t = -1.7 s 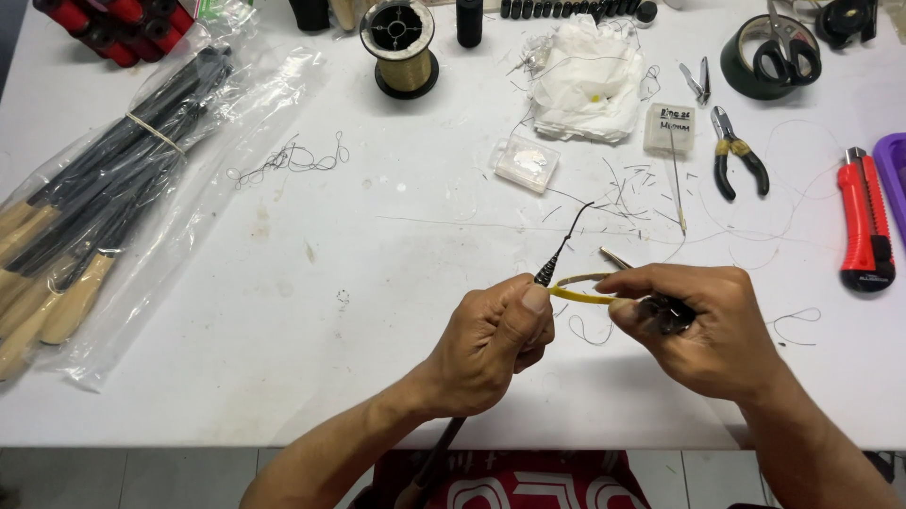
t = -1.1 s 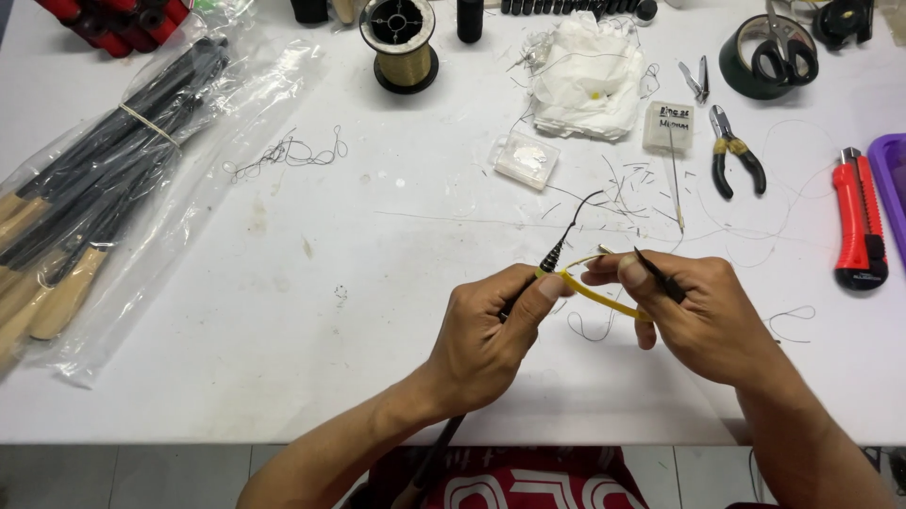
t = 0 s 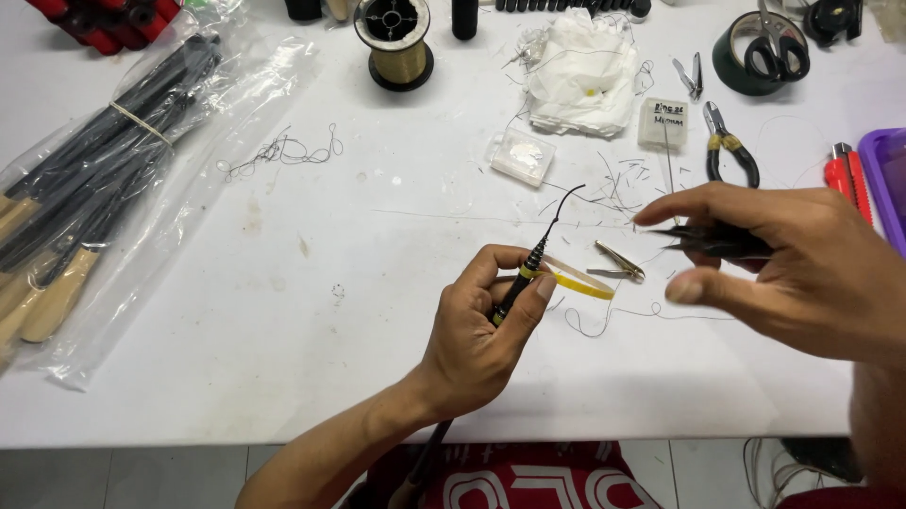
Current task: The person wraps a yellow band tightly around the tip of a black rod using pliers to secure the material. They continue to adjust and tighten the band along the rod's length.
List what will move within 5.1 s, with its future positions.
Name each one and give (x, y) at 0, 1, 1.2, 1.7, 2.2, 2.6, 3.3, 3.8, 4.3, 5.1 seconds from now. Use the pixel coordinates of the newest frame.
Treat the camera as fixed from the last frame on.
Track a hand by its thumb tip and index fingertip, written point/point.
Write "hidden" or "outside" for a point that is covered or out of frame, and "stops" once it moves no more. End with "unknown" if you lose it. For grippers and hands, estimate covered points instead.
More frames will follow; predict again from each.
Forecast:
black telescopic rod: (515, 290) (516, 302) (515, 294) (513, 283) (553, 276) (564, 291) (569, 287) (531, 279) (538, 288) (536, 300)
thin yellow tape roll: (578, 280) (578, 284) (578, 285) (580, 254) (588, 233) (571, 245) (579, 232) (619, 265) (597, 289) (596, 288)
black thread snips: (719, 243) (562, 269) (638, 245) (656, 282) (664, 273) (649, 288) (661, 272) (714, 294) (708, 329) (703, 330)
left hand: (548, 284)/(545, 277) (554, 289)/(555, 281) (555, 287)/(557, 279) (541, 285)/(526, 260) (550, 290)/(562, 294) (566, 300)/(581, 307) (575, 311)/(577, 300) (551, 287)/(544, 262) (552, 292)/(545, 255) (554, 296)/(553, 264)
right hand: (664, 296)/(645, 220) (553, 278)/(638, 271) (593, 273)/(663, 240) (595, 290)/(589, 297) (601, 270)/(586, 251) (592, 283)/(577, 277) (595, 267)/(580, 257) (645, 272)/(638, 255) (617, 299)/(623, 315) (611, 300)/(617, 315)

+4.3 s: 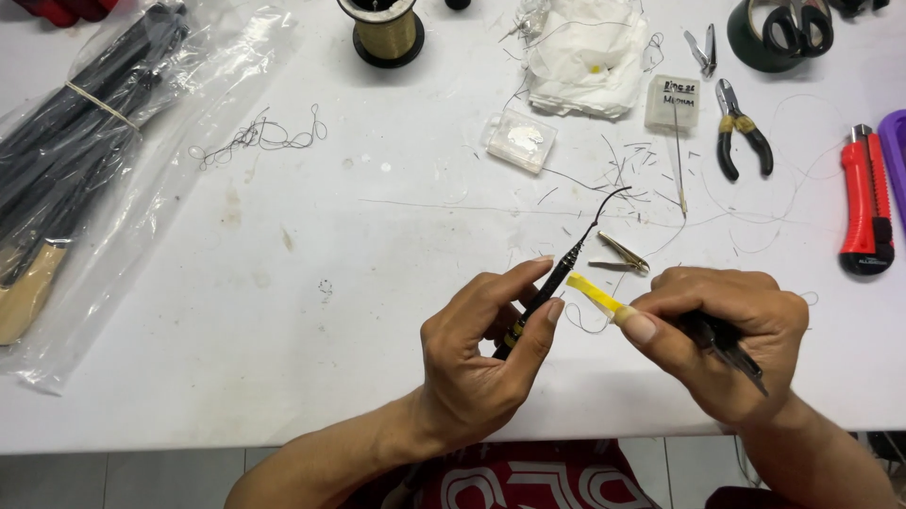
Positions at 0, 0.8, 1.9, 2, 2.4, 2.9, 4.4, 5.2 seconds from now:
black telescopic rod: (538, 300) (536, 314) (514, 272) (522, 275) (530, 292) (529, 289) (580, 336) (543, 283)
thin yellow tape roll: (602, 298) (601, 298) (638, 304) (628, 289) (635, 277) (631, 275) (601, 284) (599, 287)
black thread snips: (723, 346) (719, 348) (794, 360) (765, 334) (748, 310) (748, 316) (682, 302) (696, 324)
left hand: (553, 304)/(546, 264) (556, 308)/(556, 276) (513, 293)/(508, 245) (520, 296)/(513, 251) (520, 318)/(526, 265) (521, 310)/(526, 291) (563, 336)/(587, 370) (539, 303)/(522, 348)
right hand: (624, 311)/(630, 327) (618, 312)/(623, 328) (715, 354)/(708, 361) (685, 312)/(709, 335) (668, 280)/(694, 310) (666, 286)/(695, 317) (614, 270)/(631, 293) (631, 296)/(645, 312)

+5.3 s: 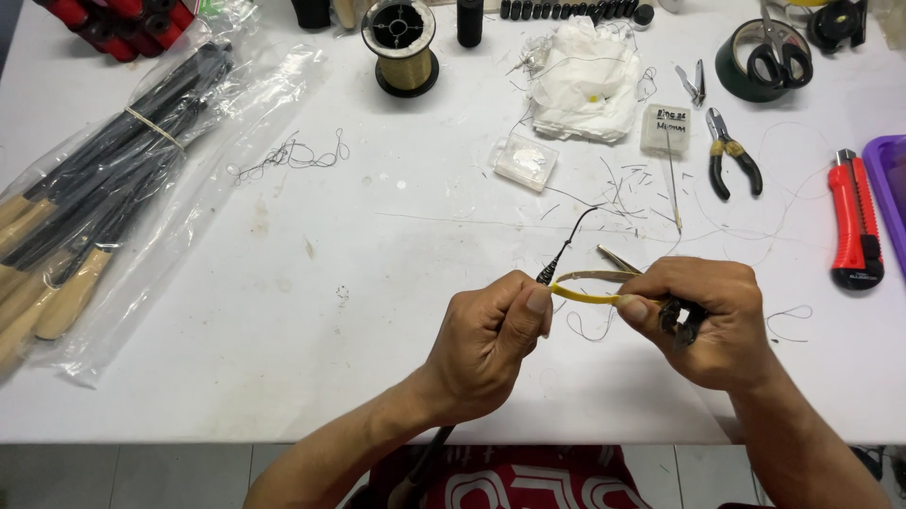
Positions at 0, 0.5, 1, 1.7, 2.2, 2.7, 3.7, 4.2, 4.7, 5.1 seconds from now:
black telescopic rod: (544, 279) (530, 300) (506, 307) (510, 315) (503, 312) (529, 286) (580, 306) (577, 305) (579, 305) (561, 330)
thin yellow tape roll: (595, 288) (602, 290) (551, 291) (559, 295) (565, 299) (575, 261) (597, 241) (593, 242) (607, 233) (627, 216)
black thread snips: (681, 320) (669, 290) (730, 272) (562, 278) (639, 271) (667, 291) (687, 294) (678, 291) (697, 275) (730, 261)
left hand: (537, 294)/(537, 336) (548, 307)/(557, 323) (541, 302)/(534, 288) (546, 310)/(537, 294) (542, 309)/(536, 296) (524, 302)/(533, 310) (573, 325)/(566, 330) (577, 326)/(568, 327) (576, 329)/(579, 301) (533, 294)/(558, 346)
right hand: (624, 297)/(628, 310) (615, 275)/(593, 273) (661, 267)/(634, 258) (543, 299)/(639, 285) (595, 331)/(574, 245) (606, 291)/(587, 289) (614, 277)/(602, 266) (602, 274)/(609, 285) (621, 257)/(612, 257) (649, 245)/(640, 240)

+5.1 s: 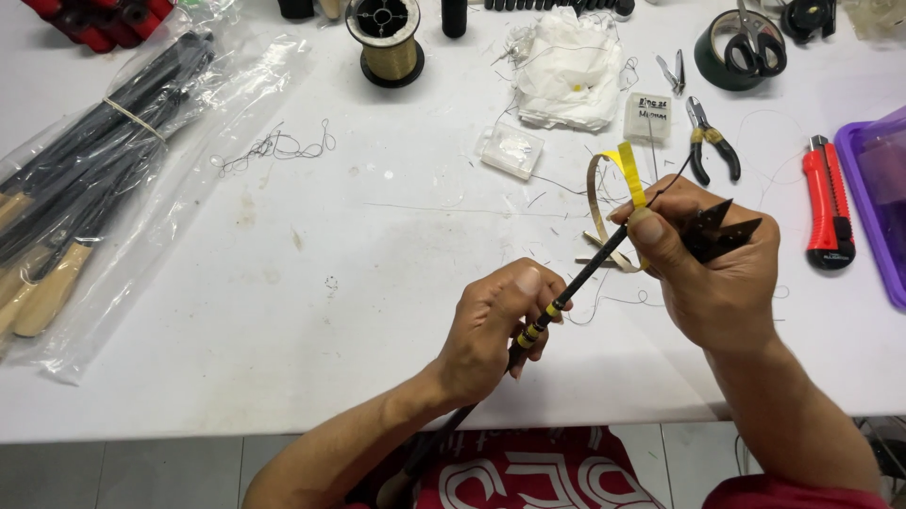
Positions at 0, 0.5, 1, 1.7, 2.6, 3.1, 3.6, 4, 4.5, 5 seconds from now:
black telescopic rod: (555, 307) (565, 279) (540, 277) (531, 272) (513, 303) (509, 311) (519, 261) (506, 259) (508, 267) (513, 266)
thin yellow tape roll: (617, 194) (575, 226) (621, 217) (587, 273) (585, 273) (586, 268) (600, 265) (615, 253) stops
black thread snips: (716, 233) (660, 266) (703, 247) (692, 313) (686, 313) (683, 307) (698, 297) (714, 283) (704, 272) (700, 275)
left hand: (527, 270)/(552, 323) (561, 299)/(576, 298) (556, 287)/(558, 252) (541, 282)/(536, 242) (542, 286)/(544, 250) (538, 284)/(542, 252) (518, 282)/(519, 241) (499, 282)/(503, 239) (506, 284)/(506, 244) (516, 282)/(510, 269)
right hand: (639, 221)/(629, 217) (591, 258)/(583, 253) (643, 233)/(634, 220) (616, 289)/(612, 297) (611, 286)/(608, 296) (607, 280)/(608, 290) (623, 280)/(666, 306) (636, 260)/(695, 291) (635, 249)/(697, 281) (633, 251)/(694, 283)

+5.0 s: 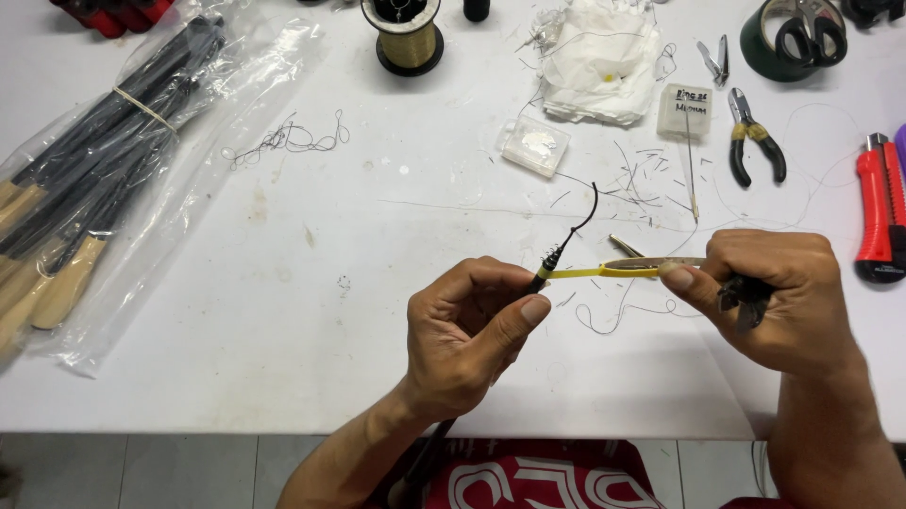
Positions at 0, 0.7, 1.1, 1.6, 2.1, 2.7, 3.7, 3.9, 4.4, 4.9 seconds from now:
black telescopic rod: (537, 286) (530, 280) (534, 285) (555, 313) (578, 325) (550, 286) (510, 300) stops
thin yellow tape roll: (646, 269) (647, 278) (644, 277) (632, 285) (610, 270) (602, 279) (561, 289) (567, 284) (570, 289) (572, 294)
black thread snips: (743, 300) (749, 316) (745, 311) (738, 309) (681, 296) (692, 311) (704, 274) (628, 261) (564, 270) (634, 281)
left hand: (540, 304)/(533, 289) (532, 298)/(532, 288) (529, 301)/(540, 289) (539, 314)/(566, 341) (566, 317)/(590, 358) (539, 301)/(558, 348) (547, 298)/(538, 285) (551, 302)/(542, 288) (549, 300)/(546, 290) (553, 305)/(550, 291)
right hand: (667, 269)/(736, 308) (666, 285)/(732, 317) (663, 280)/(728, 314) (657, 281)/(733, 313) (626, 266)/(690, 304) (629, 282)/(672, 316) (665, 348)/(671, 253) (583, 292)/(665, 256) (563, 261)/(662, 278) (581, 322)/(555, 276)

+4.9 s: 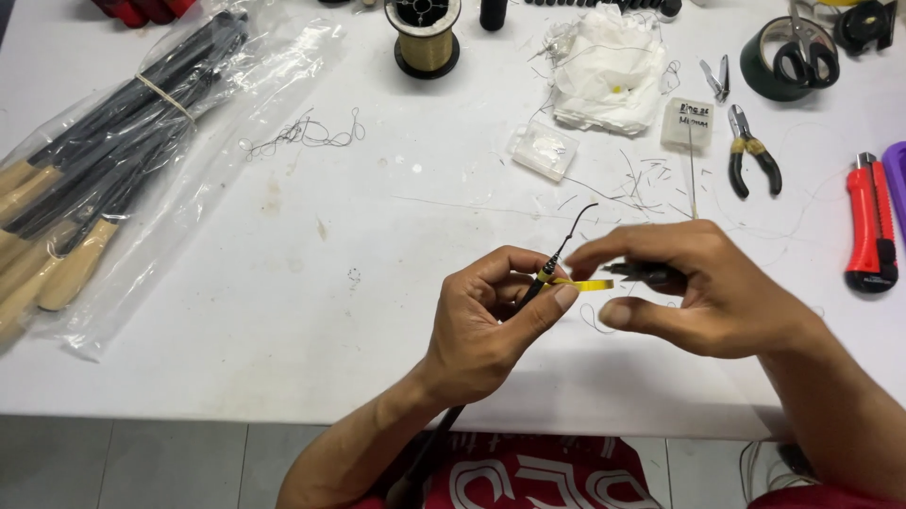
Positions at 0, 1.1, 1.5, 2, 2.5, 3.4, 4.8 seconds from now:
black telescopic rod: (531, 293) (586, 285) (581, 321) (598, 285) (568, 280) (563, 296) (580, 281)
thin yellow tape roll: (587, 284) (597, 240) (641, 218) (626, 229) (627, 289) (616, 292) (617, 286)
black thread snips: (647, 273) (664, 298) (717, 287) (711, 286) (732, 337) (725, 324) (717, 317)
left hand: (570, 294)/(565, 282) (584, 300)/(592, 299) (575, 291)/(591, 339) (594, 306)/(607, 294) (577, 293)/(576, 273) (580, 301)/(580, 265) (569, 301)/(579, 264)
right hand: (596, 312)/(570, 269) (599, 285)/(597, 282) (635, 258)/(649, 276) (639, 264)/(633, 270) (655, 306)/(631, 313) (644, 310)/(624, 319) (638, 299)/(622, 306)

